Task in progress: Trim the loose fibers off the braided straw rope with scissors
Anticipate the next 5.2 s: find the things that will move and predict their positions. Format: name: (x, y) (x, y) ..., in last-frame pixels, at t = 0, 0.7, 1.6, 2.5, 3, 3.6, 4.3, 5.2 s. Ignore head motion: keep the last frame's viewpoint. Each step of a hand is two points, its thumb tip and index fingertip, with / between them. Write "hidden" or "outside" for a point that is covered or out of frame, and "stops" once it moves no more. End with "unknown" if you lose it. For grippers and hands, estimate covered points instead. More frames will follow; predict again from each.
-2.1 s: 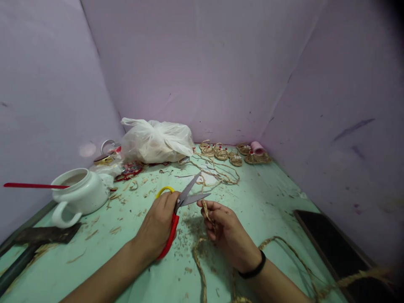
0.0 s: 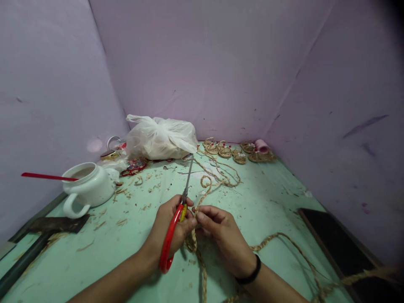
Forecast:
scissors with red and yellow handles: (182, 207) (187, 207) (187, 209) (189, 216) (178, 208) (173, 202) (177, 204) (188, 209)
braided straw rope: (195, 217) (212, 217) (212, 215) (219, 206) (218, 179) (214, 163) (196, 205) (211, 216)
left hand: (199, 219)/(193, 207) (182, 207)/(192, 198) (185, 211)/(188, 213) (199, 232)/(198, 220) (189, 221)/(188, 207) (185, 212)/(182, 205) (191, 217)/(186, 206) (201, 217)/(197, 214)
right hand: (197, 213)/(195, 214) (206, 207)/(203, 201) (208, 203)/(207, 204) (234, 180)/(236, 183) (247, 119)/(242, 123) (264, 62)/(256, 65) (199, 212)/(204, 222) (209, 199)/(205, 199)

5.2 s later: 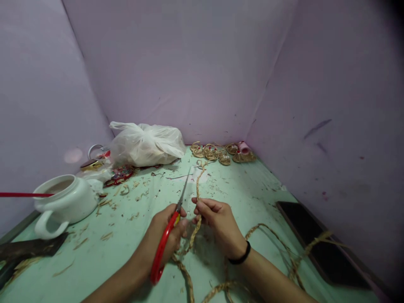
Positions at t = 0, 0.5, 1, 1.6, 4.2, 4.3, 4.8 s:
scissors with red and yellow handles: (175, 215) (176, 212) (177, 211) (175, 212) (170, 203) (173, 203) (181, 207)
braided straw rope: (198, 219) (201, 208) (200, 206) (202, 211) (185, 228) (187, 224) (189, 213)
left hand: (189, 221)/(185, 219) (171, 216)/(180, 206) (168, 213)/(176, 205) (168, 212)/(173, 211) (186, 213)/(179, 186) (187, 213)/(179, 185) (191, 213)/(189, 195)
right hand: (195, 202)/(191, 203) (200, 207)/(198, 204) (201, 209)/(196, 204) (202, 209)/(199, 210) unknown

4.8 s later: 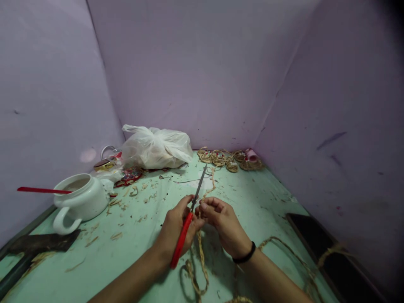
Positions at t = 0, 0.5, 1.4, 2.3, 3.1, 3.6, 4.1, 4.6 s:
scissors with red and yellow handles: (191, 212) (183, 211) (181, 209) (180, 210) (180, 209) (178, 210) (180, 215) (186, 219)
braided straw rope: (199, 219) (207, 210) (204, 212) (204, 212) (209, 212) (207, 208) (196, 215) (205, 220)
left hand: (201, 219)/(199, 200) (176, 215)/(188, 200) (174, 211)/(182, 199) (174, 210)/(182, 201) (173, 210)/(180, 208) (175, 214)/(180, 215) (199, 225)/(192, 213) (203, 235)/(195, 221)
right hand: (199, 204)/(201, 206) (202, 209)/(198, 204) (200, 212)/(193, 205) (201, 215)/(195, 207) (204, 214)/(199, 205) (204, 210)/(204, 206) (195, 216)/(196, 215) (211, 195)/(207, 201)

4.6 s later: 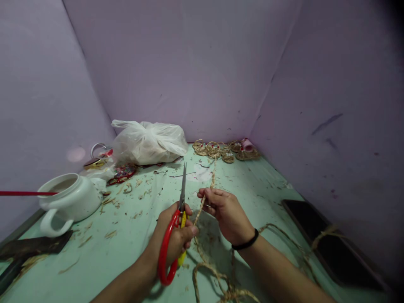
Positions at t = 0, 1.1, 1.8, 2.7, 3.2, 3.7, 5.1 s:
scissors with red and yellow handles: (180, 213) (179, 209) (177, 209) (177, 204) (170, 201) (172, 200) (165, 202)
braided straw rope: (199, 212) (199, 209) (192, 214) (199, 212) (202, 209) (198, 211) (190, 206)
left hand: (198, 227)/(190, 214) (196, 225)/(189, 212) (195, 221)/(187, 208) (170, 207)/(177, 200) (167, 206)/(175, 204) (164, 201)/(175, 190) (167, 206)/(171, 204)
right hand: (204, 187)/(201, 193) (208, 185)/(207, 189) (195, 200)/(196, 202) (198, 203)/(195, 196) (199, 198)/(199, 190) (197, 214)/(186, 202) (189, 215)/(187, 204)

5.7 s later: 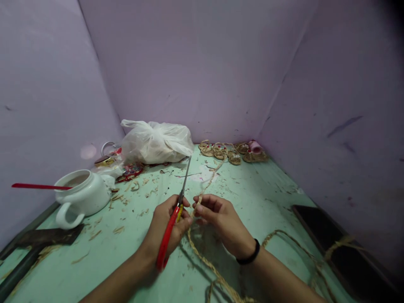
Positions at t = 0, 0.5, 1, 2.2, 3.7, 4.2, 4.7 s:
scissors with red and yellow handles: (178, 207) (185, 211) (180, 205) (174, 203) (187, 216) (193, 225) (192, 227)
braided straw rope: (194, 212) (197, 214) (197, 218) (199, 214) (203, 215) (210, 212) (221, 207)
left hand: (194, 218)/(188, 207) (193, 222)/(191, 217) (174, 206)/(185, 196) (178, 209)/(180, 208) (202, 236)/(196, 223) (205, 248)/(202, 234) (202, 249)/(200, 232)
right hand: (194, 206)/(194, 201) (199, 204)/(197, 198) (197, 212)/(194, 201) (198, 211)/(200, 201) (208, 195)/(211, 190) (216, 188)/(217, 187) (234, 173)/(239, 178)

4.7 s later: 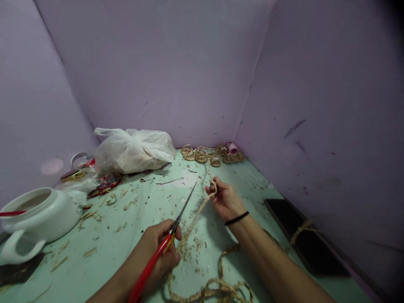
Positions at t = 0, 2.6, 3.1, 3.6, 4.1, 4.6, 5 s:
scissors with red and yellow handles: (170, 236) hidden (90, 198) (115, 203) (116, 205) (163, 211) (156, 210)
braided straw rope: (199, 211) (195, 179) (199, 190) (187, 177) (181, 182) (181, 202) (176, 198)
right hand: (211, 176)/(215, 180) (178, 154)/(183, 149) (243, 210)/(241, 211) (212, 180)/(215, 186) (186, 200)/(187, 201) (178, 248)/(174, 243) (181, 252)/(174, 251)

